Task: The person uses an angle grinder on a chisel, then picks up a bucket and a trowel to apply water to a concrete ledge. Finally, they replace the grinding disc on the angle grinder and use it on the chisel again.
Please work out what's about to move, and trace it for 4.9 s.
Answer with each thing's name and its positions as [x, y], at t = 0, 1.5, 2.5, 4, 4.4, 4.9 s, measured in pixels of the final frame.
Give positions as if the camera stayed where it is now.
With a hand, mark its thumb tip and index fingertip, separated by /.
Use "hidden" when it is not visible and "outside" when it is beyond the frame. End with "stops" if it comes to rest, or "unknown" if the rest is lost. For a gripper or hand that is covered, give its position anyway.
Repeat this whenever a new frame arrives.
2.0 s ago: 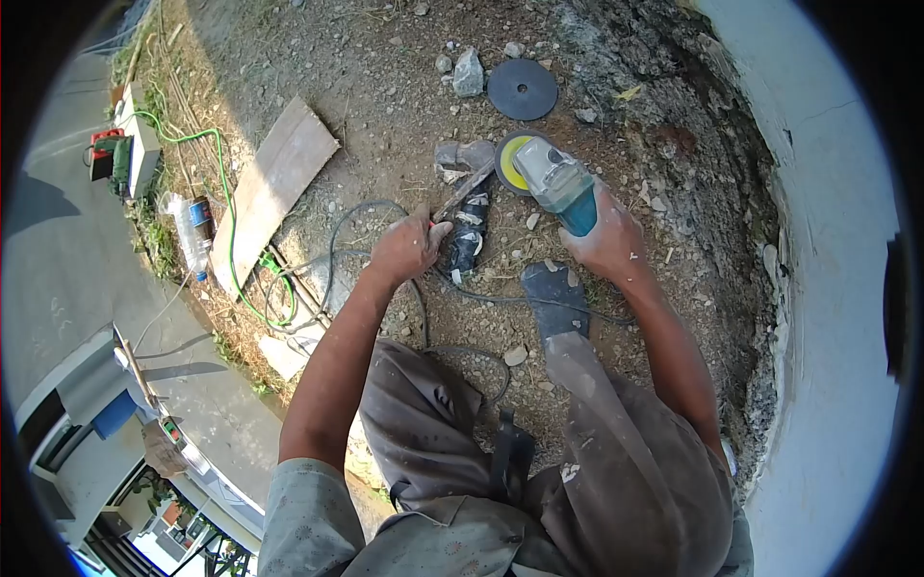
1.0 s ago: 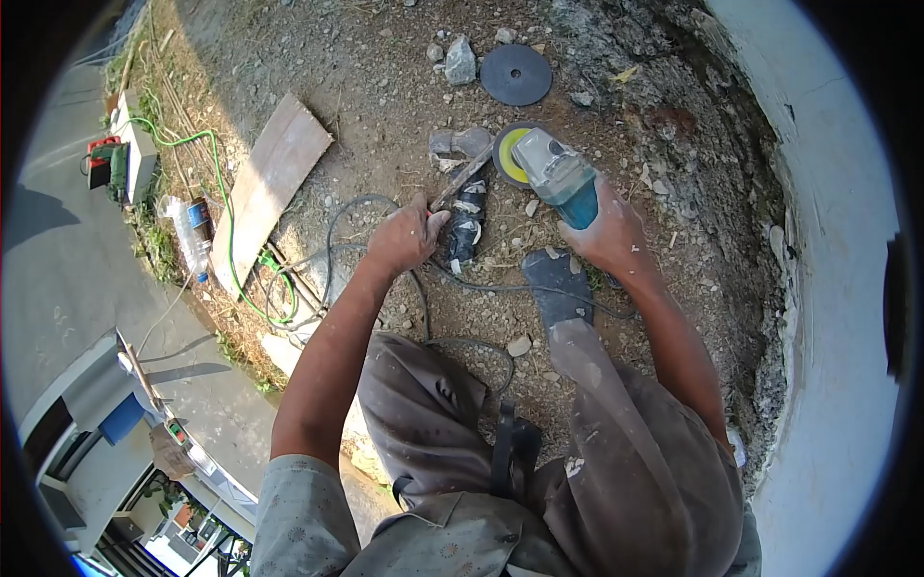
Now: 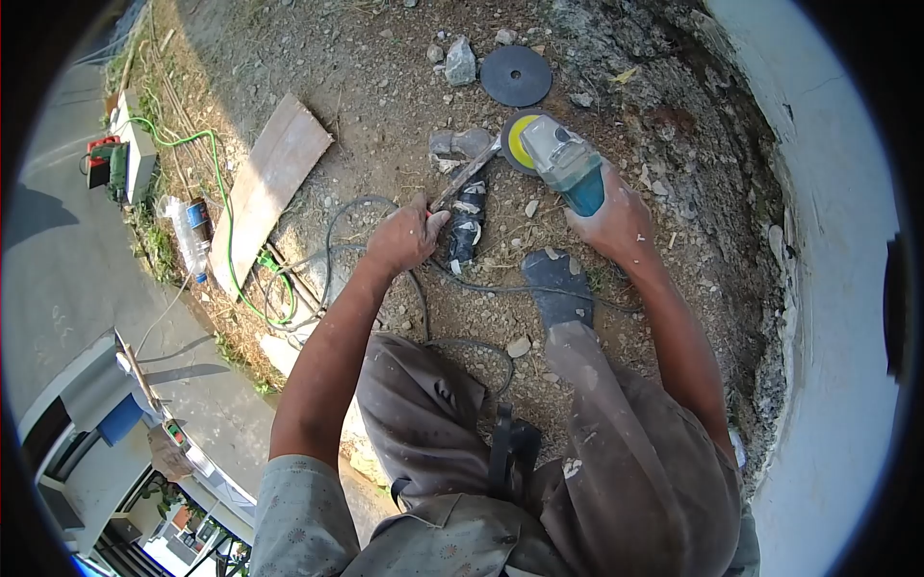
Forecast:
teal angle grinder with yellow disc: [566, 163] [558, 136] [558, 144] [568, 139] stops
right hand: [576, 209]/[603, 159] [565, 181]/[595, 133] [567, 189]/[593, 141] [576, 187]/[603, 142] stops

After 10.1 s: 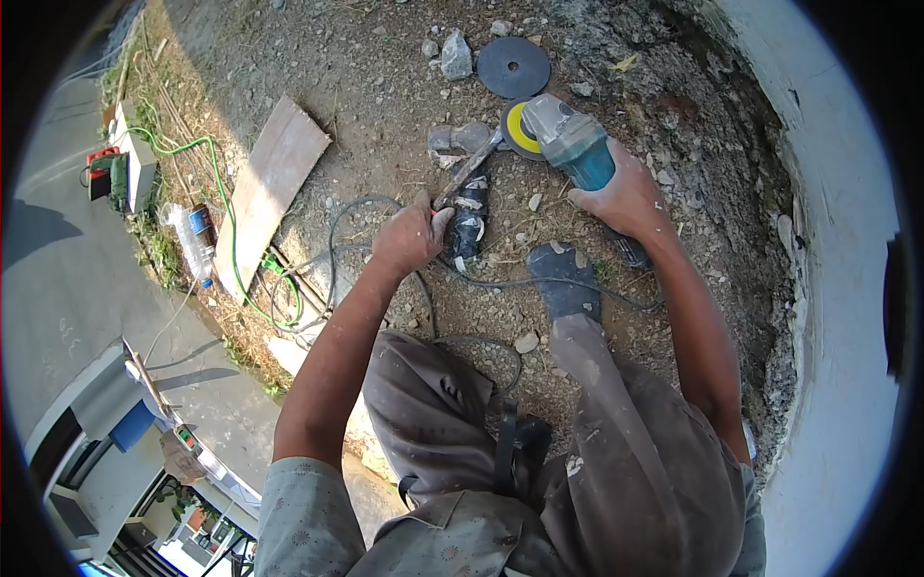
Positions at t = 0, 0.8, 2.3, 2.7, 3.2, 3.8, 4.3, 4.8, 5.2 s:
teal angle grinder with yellow disc: [575, 140] [571, 140] [589, 164] [584, 163] [578, 159] [583, 166] [585, 166] [588, 166] [579, 160]
right hand: [576, 196]/[603, 148] [572, 195]/[600, 148] [585, 218]/[616, 169] [579, 218]/[613, 165] [578, 213]/[604, 164] [582, 219]/[614, 168] [583, 218]/[610, 169] [581, 222]/[620, 170] [580, 211]/[605, 167]

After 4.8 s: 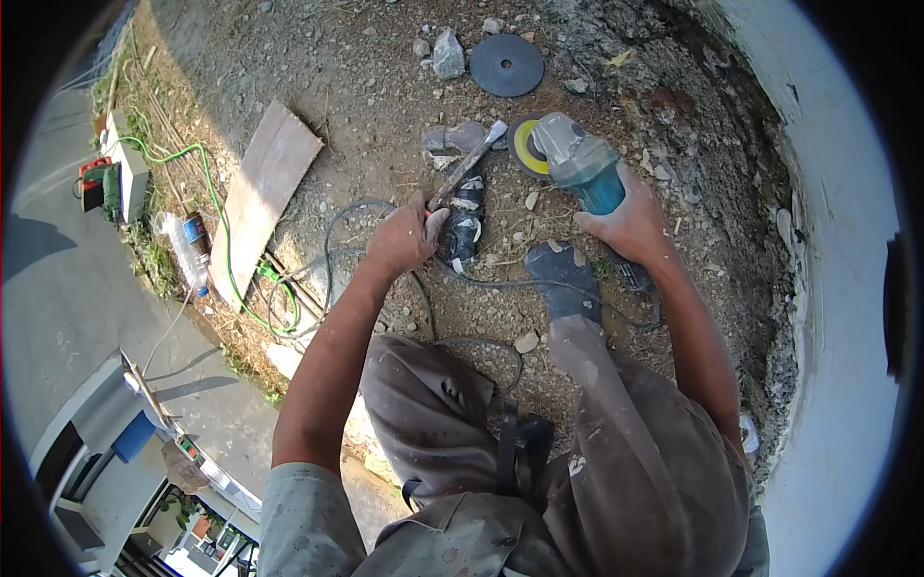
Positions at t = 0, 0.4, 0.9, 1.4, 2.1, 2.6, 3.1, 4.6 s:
teal angle grinder with yellow disc: [585, 163] [575, 157] [574, 153] [575, 154] [578, 141] [571, 132] [570, 131] [576, 138]
right hand: [580, 220]/[617, 167] [578, 210]/[602, 164] [572, 209]/[601, 162] [579, 207]/[602, 160] [570, 196]/[609, 150] [563, 185]/[604, 142] [563, 186]/[607, 139] [567, 192]/[607, 148]

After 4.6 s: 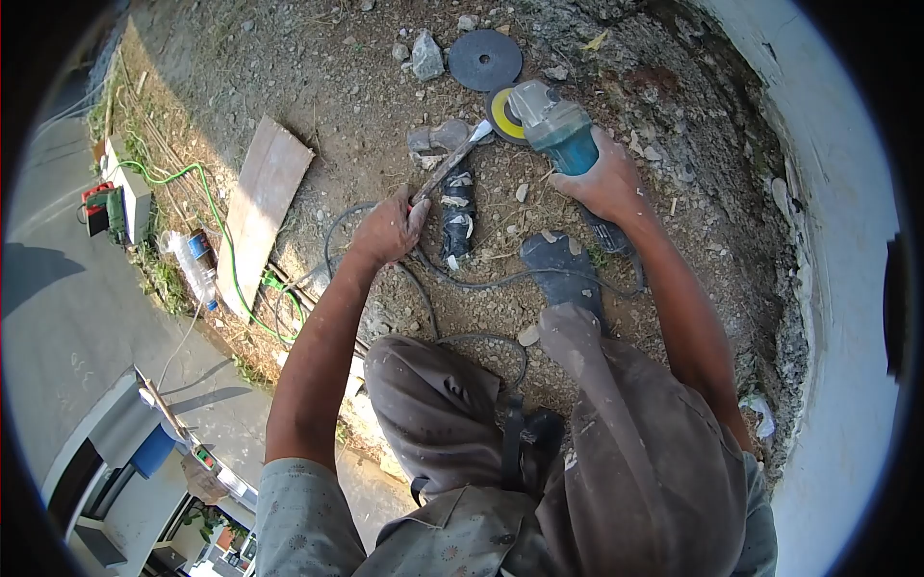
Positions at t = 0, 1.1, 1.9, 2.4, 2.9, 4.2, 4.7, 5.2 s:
teal angle grinder with yellow disc: [559, 125] [552, 113] [544, 96] [555, 118] [552, 115] [566, 147] [571, 155] [571, 160]
right hand: [554, 181]/[593, 133] [548, 169]/[586, 118] [540, 151]/[581, 98] [553, 175]/[590, 121] [552, 167]/[582, 119] [566, 201]/[594, 150] [573, 210]/[595, 160] [570, 215]/[597, 166]

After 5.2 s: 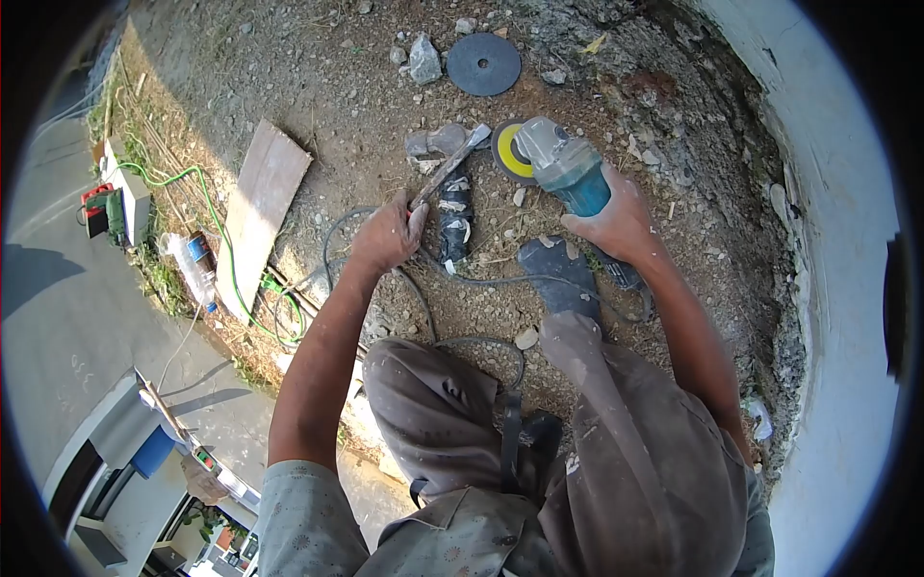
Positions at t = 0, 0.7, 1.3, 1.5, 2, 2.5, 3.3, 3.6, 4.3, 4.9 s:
teal angle grinder with yellow disc: [569, 164] [581, 168] [542, 167] [559, 148] [566, 171] [552, 172] [537, 161] [536, 153] [532, 138] [532, 137]
left hand: [425, 208]/[407, 206] [425, 222]/[406, 217] [429, 223]/[416, 220] [430, 225]/[414, 220] [431, 231]/[418, 213] [428, 227]/[415, 204] stops
right hand: [567, 220]/[594, 171] [577, 224]/[605, 176] [558, 209]/[573, 152] [566, 199]/[592, 146] [569, 222]/[597, 169] [562, 222]/[581, 164] [555, 200]/[569, 142] [557, 194]/[572, 136] [555, 178]/[568, 118] [550, 180]/[567, 119]

